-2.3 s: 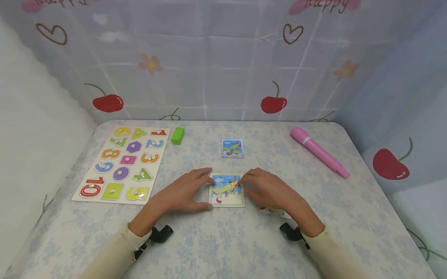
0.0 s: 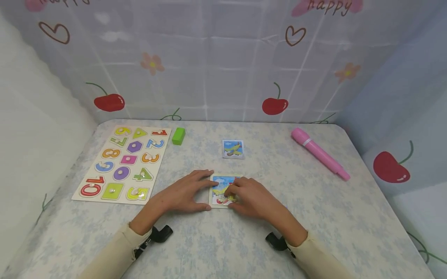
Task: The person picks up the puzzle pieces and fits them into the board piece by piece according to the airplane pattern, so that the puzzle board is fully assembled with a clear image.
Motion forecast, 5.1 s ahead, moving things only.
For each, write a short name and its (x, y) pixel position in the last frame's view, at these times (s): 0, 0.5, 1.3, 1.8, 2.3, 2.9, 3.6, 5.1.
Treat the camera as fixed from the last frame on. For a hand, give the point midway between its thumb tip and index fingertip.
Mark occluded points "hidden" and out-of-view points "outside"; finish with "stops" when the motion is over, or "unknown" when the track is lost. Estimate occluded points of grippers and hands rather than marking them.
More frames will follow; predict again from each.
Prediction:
yellow and blue airplane puzzle piece: (286, 215) (286, 215) (286, 215) (286, 215) (286, 215) (286, 215) (287, 214) (238, 199)
right hand: (230, 203) (229, 203) (229, 203) (244, 195) (263, 195) (281, 208) (285, 216) (240, 202)

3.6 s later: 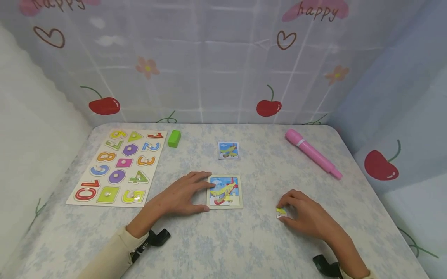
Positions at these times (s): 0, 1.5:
yellow and blue airplane puzzle piece: (281, 212) (234, 199)
right hand: (281, 215) (236, 202)

